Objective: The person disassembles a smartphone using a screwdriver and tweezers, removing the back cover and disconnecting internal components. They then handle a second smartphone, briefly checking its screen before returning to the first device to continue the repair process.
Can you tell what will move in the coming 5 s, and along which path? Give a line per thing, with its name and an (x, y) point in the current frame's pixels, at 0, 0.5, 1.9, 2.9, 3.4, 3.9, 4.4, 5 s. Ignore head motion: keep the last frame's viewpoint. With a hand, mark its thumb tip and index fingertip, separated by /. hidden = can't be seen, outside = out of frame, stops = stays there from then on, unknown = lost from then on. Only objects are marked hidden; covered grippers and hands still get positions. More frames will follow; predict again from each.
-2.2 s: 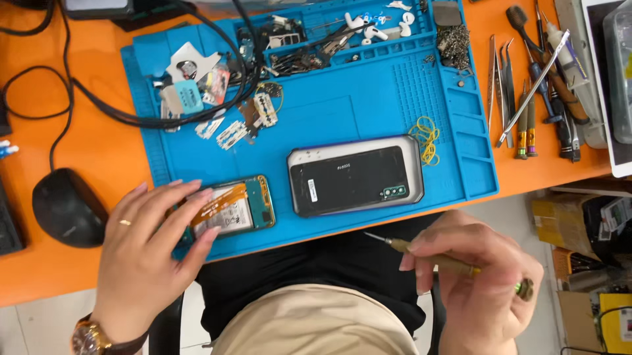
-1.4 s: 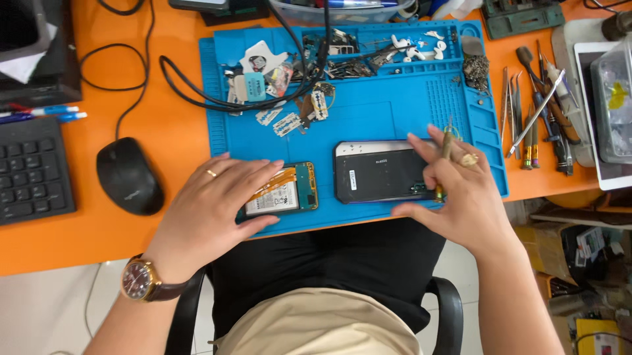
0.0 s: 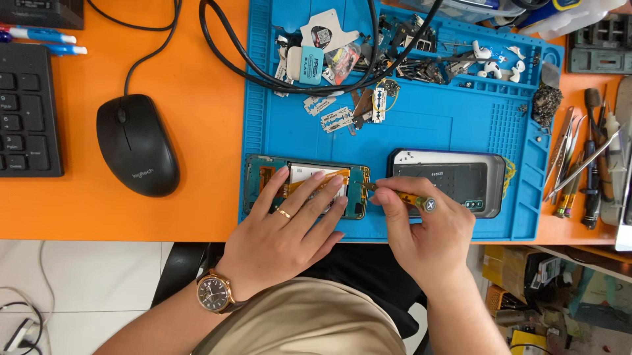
left hand: (344, 230)/(343, 200) (345, 231)/(342, 199) outside outside (302, 165)/(320, 127) (331, 194)/(335, 180) (322, 158)/(315, 160) (322, 175)/(314, 174)
right hand: (384, 189)/(383, 183) (369, 196)/(370, 187) (384, 209)/(373, 207) (366, 215)/(363, 209) (373, 213)/(373, 206) (406, 202)/(374, 196) (380, 187)/(375, 176) (352, 181)/(387, 198)

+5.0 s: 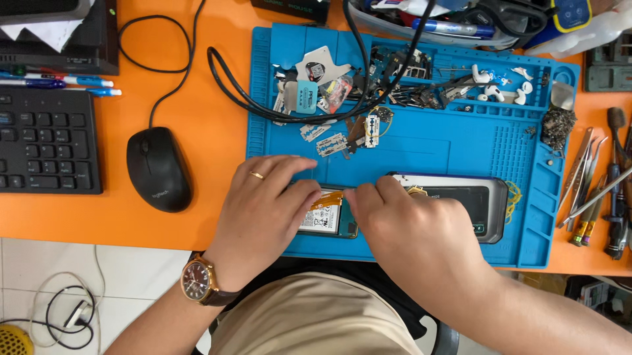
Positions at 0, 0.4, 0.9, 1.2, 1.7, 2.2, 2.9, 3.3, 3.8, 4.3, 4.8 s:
yellow-handled precision screwdriver: hidden hidden hidden hidden (374, 200) (562, 258) (437, 237) (403, 210) (363, 195) (363, 202) (370, 213)
left hand: (320, 193)/(312, 191) (310, 191)/(304, 190) (318, 194)/(326, 190) (334, 193)/(332, 193) (348, 180)/(344, 187) (373, 183)/(362, 189) (330, 227)/(341, 208) (348, 246)/(353, 222) (340, 246)/(345, 226) (349, 200)/(337, 183) (315, 214)/(301, 212)
right hand: (347, 199)/(380, 216) (354, 208)/(328, 186) (368, 214)/(347, 195) (356, 212)/(352, 178) (400, 223)/(377, 206) (558, 253)/(561, 245) (426, 237)/(434, 240) (396, 212)/(403, 210) (394, 215)/(365, 195) (385, 214)/(369, 210) (377, 223)/(376, 218)

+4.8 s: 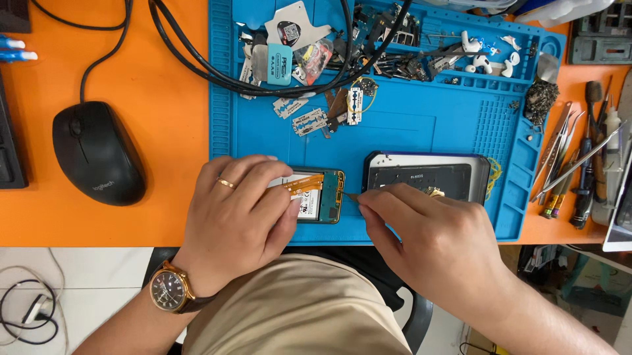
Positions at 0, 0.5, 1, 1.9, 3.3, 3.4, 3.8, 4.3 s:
yellow-handled precision screwdriver: (357, 198) hidden hidden (381, 208) (347, 224) (342, 225) (335, 231) hidden
left hand: (298, 202)/(282, 199) (301, 181)/(307, 175) (316, 195)/(320, 190) (317, 193)/(321, 192) (305, 214)/(315, 201) (311, 215)/(321, 198) (310, 216)/(316, 199) outside
right hand: (366, 209)/(364, 203) (359, 211)/(336, 191) (379, 218)/(357, 201) (398, 227)/(389, 216) (356, 238)/(354, 232) (361, 235)/(351, 236) (349, 253)/(340, 248) (328, 242)/(336, 209)

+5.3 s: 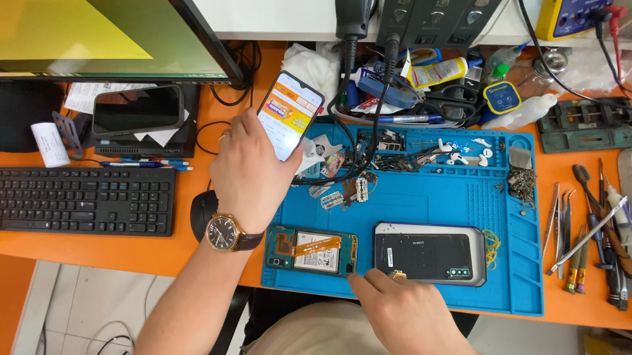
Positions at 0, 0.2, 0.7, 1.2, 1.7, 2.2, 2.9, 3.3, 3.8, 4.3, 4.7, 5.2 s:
yellow-handled precision screwdriver: hidden (348, 278) (326, 204) (242, 187) (289, 145) (394, 240) (466, 241) (489, 222) (494, 228) (393, 324) outside outside
black smartphone with lit screen: (287, 115) (284, 116) (252, 153) (178, 168) (185, 174) (325, 241) (407, 285) (417, 268) (419, 266) outside outside (209, 326)
small white tissue wad: hidden hidden (287, 180) (218, 192) hidden hidden hidden hidden hidden hidden hidden hidden
left hand: (305, 144)/(255, 121) (299, 149)/(249, 114) (273, 177)/(260, 143) (203, 193)/(193, 155) (216, 204)/(208, 157) (289, 222)/(326, 187) (377, 275)/(394, 211) (383, 250)/(436, 254) (385, 242)/(435, 226) (224, 347)/(319, 263) outside/(296, 334) (170, 304)/(276, 269)
right hand: (366, 298)/(354, 279) (356, 296)/(353, 279) (293, 210)/(299, 179) (226, 196)/(245, 206) (276, 143)/(277, 119) (372, 230)/(359, 225) (440, 229)/(445, 267) (475, 222)/(448, 240) (475, 224)/(448, 237) (350, 314)/(347, 325) outside (280, 329)/(270, 297)

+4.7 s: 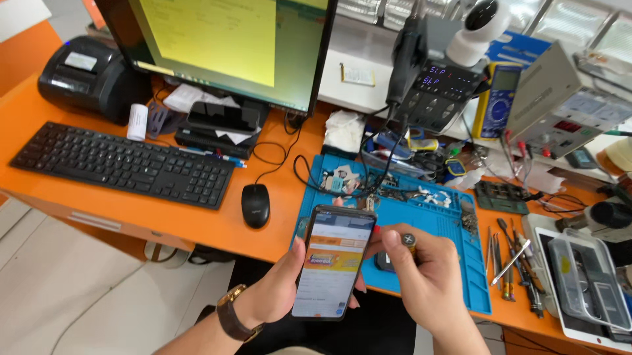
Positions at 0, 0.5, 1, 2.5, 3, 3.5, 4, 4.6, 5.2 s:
yellow-handled precision screwdriver: (409, 244) (383, 245) (365, 223) (408, 230) (412, 225) (412, 217) (413, 223) (408, 225) (408, 228)
black smartphone with lit screen: (333, 263) (319, 224) (330, 203) (357, 213) (342, 221) (350, 232) (355, 236) (358, 235) (357, 240)
left hand: (300, 236)/(363, 243) (289, 206)/(346, 210) (306, 185)/(343, 195) (335, 192)/(356, 186) (316, 192)/(374, 210) (326, 203)/(381, 232) (332, 209)/(380, 238) (339, 208)/(382, 239) (338, 212)/(382, 244)
right hand: (389, 232)/(367, 256) (366, 223)/(355, 211) (360, 209)/(347, 191) (396, 217)/(392, 204) (391, 212)/(382, 200) (388, 211)/(376, 220) (390, 222)/(385, 235) (390, 225)/(389, 244) (391, 227)/(388, 245)

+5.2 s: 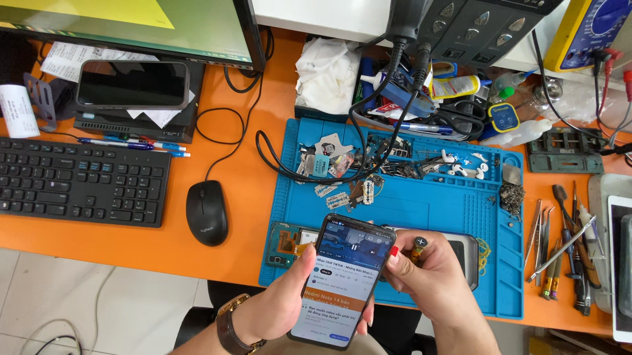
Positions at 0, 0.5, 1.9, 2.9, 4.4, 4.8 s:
yellow-handled precision screwdriver: (418, 248) (423, 251) (413, 252) (408, 239) (464, 267) (418, 322)
black smartphone with lit screen: (341, 281) (341, 283) (303, 217) (284, 156) (276, 72) (276, 72)
left hand: (310, 245)/(379, 274) (307, 245)/(378, 280) (266, 189)/(330, 196) (255, 132)/(310, 131) (221, 88)/(224, 72) (285, 259)/(291, 241)
right hand: (391, 253)/(387, 270) (394, 257)/(384, 261) (381, 245)/(367, 245) (388, 231)/(375, 195) (451, 261)/(406, 256) (445, 322)/(403, 308)

